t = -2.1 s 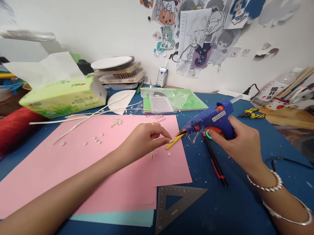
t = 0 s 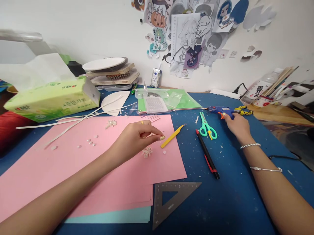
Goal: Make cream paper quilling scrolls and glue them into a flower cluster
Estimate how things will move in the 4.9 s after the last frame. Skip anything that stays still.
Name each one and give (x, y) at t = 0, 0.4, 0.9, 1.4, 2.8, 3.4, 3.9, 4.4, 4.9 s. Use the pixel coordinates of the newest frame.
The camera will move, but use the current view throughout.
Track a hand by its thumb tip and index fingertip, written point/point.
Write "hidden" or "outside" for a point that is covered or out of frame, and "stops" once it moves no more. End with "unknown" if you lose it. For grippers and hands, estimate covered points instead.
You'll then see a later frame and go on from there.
blue hot glue gun: (225, 112) (219, 116) stops
left hand: (161, 136)/(162, 137) (163, 138)/(162, 138) (160, 136)/(160, 137) (160, 135)/(159, 138) (160, 137)/(160, 139) (158, 133)/(157, 137) (137, 108)/(133, 114) (81, 73)/(83, 78) unknown
right hand: (224, 115)/(228, 115) (202, 121)/(200, 120) (175, 134)/(173, 132) (164, 161)/(162, 150) (164, 155)/(166, 152) stops

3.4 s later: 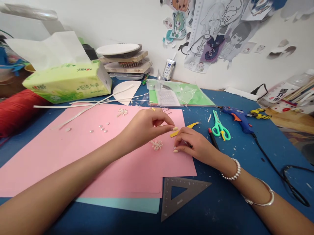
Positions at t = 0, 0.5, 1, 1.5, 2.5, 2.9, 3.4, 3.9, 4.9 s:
small white flat-back pearl: (175, 148) (175, 148) (175, 149) (175, 149) (181, 140) (193, 134) (188, 138) stops
left hand: (172, 127)/(171, 130) (154, 97)/(149, 103) (100, 52)/(101, 59) unknown
right hand: (175, 149)/(176, 148) (175, 150)/(176, 148) (175, 150)/(176, 148) (175, 149)/(176, 148) (182, 140)/(182, 139) (195, 134)/(195, 134) (191, 139)/(190, 138) stops

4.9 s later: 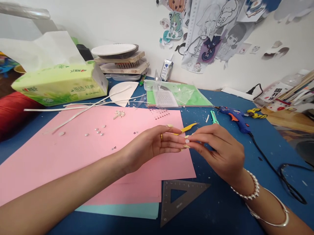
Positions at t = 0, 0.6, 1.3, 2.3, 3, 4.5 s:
small white flat-back pearl: (187, 141) (188, 142) (209, 129) (202, 130) (198, 142) hidden
cream quilled scroll cluster: (158, 132) (158, 132) (158, 132) (169, 131) (179, 143) (180, 167)
left hand: (172, 127)/(185, 133) (173, 126)/(185, 133) (149, 123)/(148, 119) (170, 136)/(171, 129) (181, 153)/(185, 138) (178, 174)/(187, 166)
right hand: (191, 143)/(188, 141) (192, 143)/(189, 141) (209, 130)/(209, 129) (202, 131)/(200, 129) (200, 144)/(198, 142) (192, 166)/(186, 167)

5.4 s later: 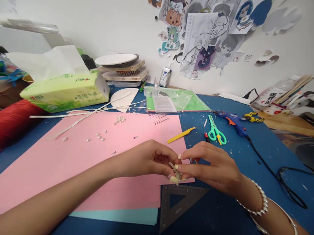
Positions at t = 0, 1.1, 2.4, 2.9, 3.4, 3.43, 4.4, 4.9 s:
left hand: (176, 179)/(184, 174) (177, 178)/(186, 173) (178, 180)/(184, 174) (177, 179)/(185, 172) (177, 180)/(185, 172) (178, 181)/(185, 172) (179, 186)/(188, 178) (180, 185)/(188, 177)
right hand: (187, 172)/(180, 172) (189, 170)/(178, 170) (189, 172)/(179, 168) (190, 171)/(178, 167) (187, 171)/(177, 166) (187, 172)/(177, 166) (188, 178)/(179, 172) (190, 175)/(179, 171)

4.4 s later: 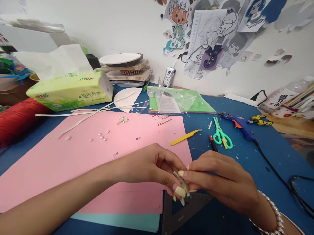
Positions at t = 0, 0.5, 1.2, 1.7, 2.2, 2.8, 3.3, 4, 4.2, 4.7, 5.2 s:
cream quilled scroll cluster: (182, 182) (183, 181) (182, 182) (183, 177) (183, 176) (184, 175) (183, 159) (185, 170) (186, 170) (190, 173) (185, 170)
left hand: (183, 194)/(193, 186) (185, 194)/(193, 185) (185, 193)/(193, 185) (182, 187)/(193, 178) (181, 183)/(193, 172) (182, 181)/(194, 169) (183, 171)/(189, 155) (187, 181)/(202, 169) (187, 181)/(199, 168) stops
right hand: (194, 185)/(183, 178) (195, 183)/(183, 177) (193, 183)/(183, 176) (204, 194)/(185, 172) (207, 201)/(184, 172) (208, 209)/(183, 171) (219, 172)/(201, 151) (188, 173)/(186, 179) (189, 172)/(189, 180) (196, 171)/(187, 180) (188, 175)/(192, 182)

